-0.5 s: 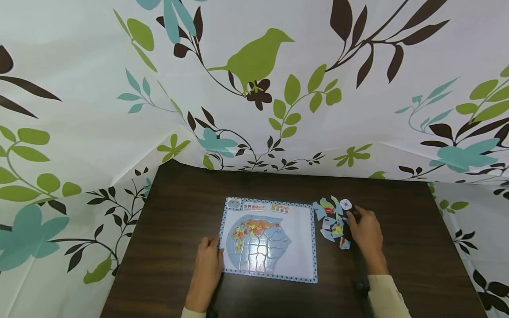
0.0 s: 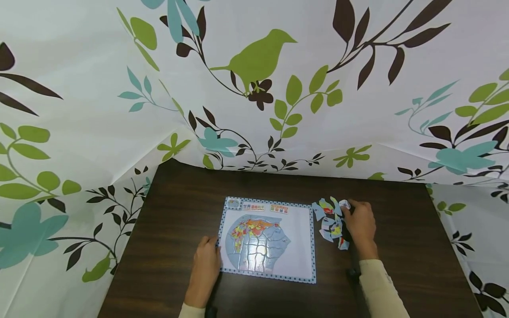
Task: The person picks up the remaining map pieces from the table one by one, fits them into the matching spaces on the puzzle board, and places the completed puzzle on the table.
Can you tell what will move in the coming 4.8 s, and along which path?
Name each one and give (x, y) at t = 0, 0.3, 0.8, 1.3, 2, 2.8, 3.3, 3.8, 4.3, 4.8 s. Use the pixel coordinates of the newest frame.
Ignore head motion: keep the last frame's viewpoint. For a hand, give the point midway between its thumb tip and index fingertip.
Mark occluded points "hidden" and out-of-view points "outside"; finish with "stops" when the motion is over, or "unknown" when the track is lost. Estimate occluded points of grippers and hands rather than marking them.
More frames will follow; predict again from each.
white compass puzzle piece: (344, 205) (346, 205) (342, 204) (319, 202) (300, 214) stops
right hand: (348, 206) (349, 207) (348, 203) (324, 202) (303, 213) (325, 205) (329, 206) (317, 208) stops

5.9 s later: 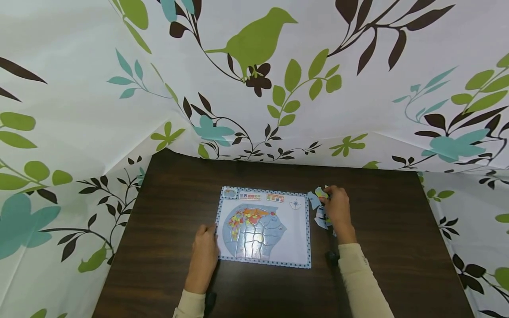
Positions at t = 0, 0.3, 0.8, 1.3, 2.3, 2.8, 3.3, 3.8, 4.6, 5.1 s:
green and red map puzzle piece: (321, 193) (321, 194) (304, 195) (285, 212) (282, 218) stops
narrow blue and green puzzle piece: (331, 194) (331, 194) (331, 194) (331, 194) (331, 194) (331, 194) (331, 194) (328, 190) (326, 191) (310, 188)
right hand: (324, 195) (324, 194) (309, 195) (287, 212) (283, 216) (283, 214) (283, 213) (324, 193) (330, 193) (314, 191)

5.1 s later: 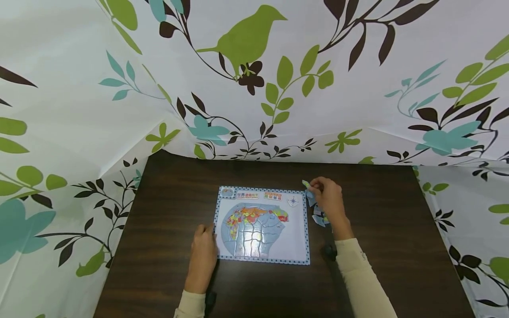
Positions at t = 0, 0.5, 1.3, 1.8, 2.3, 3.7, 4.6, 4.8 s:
narrow blue and green puzzle piece: (307, 185) (285, 203) (285, 209) (285, 209) (282, 209) (286, 212) stops
right hand: (311, 188) (287, 205) (287, 210) (288, 211) (286, 214) (323, 207) stops

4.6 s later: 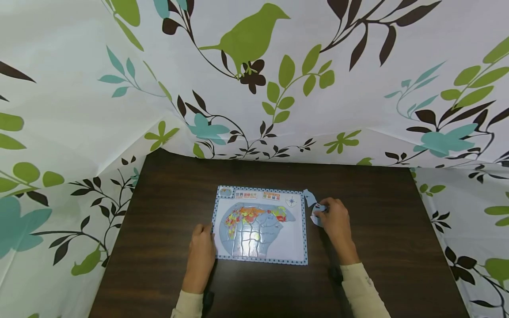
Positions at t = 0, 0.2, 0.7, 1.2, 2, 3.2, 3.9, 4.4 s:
blue puzzle piece with dark mark: (319, 208) (318, 208) (311, 206) (287, 227) (274, 248) stops
right hand: (319, 210) (321, 209) (317, 208) (293, 228) (275, 252) (270, 252) (285, 233) (305, 220)

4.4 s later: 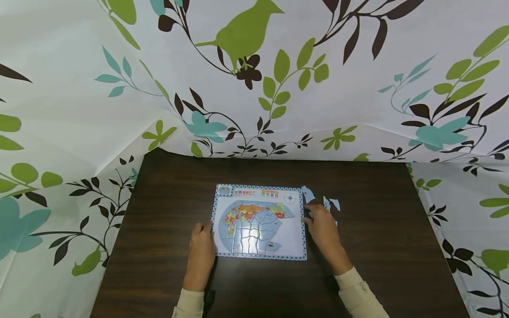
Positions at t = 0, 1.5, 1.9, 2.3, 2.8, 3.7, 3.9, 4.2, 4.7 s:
plain blue ocean puzzle piece: (312, 215) (302, 222) (289, 231) (283, 245) (281, 248) stops
right hand: (304, 216) (300, 222) (286, 231) (278, 247) (275, 252) (272, 250) (273, 248) stops

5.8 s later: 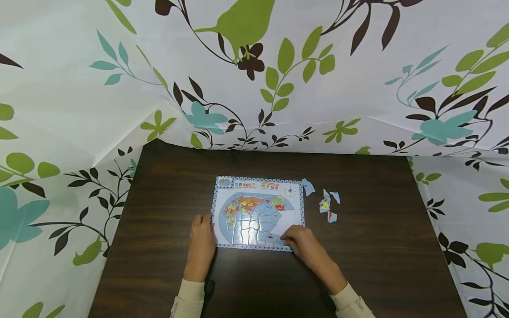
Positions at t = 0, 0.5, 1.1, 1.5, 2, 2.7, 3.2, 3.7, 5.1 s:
plain blue ocean puzzle piece: (279, 242) (277, 245) (272, 248) (272, 251) (275, 248) (277, 244) stops
right hand: (281, 245) (279, 249) (277, 251) (271, 256) (279, 252) (279, 247) stops

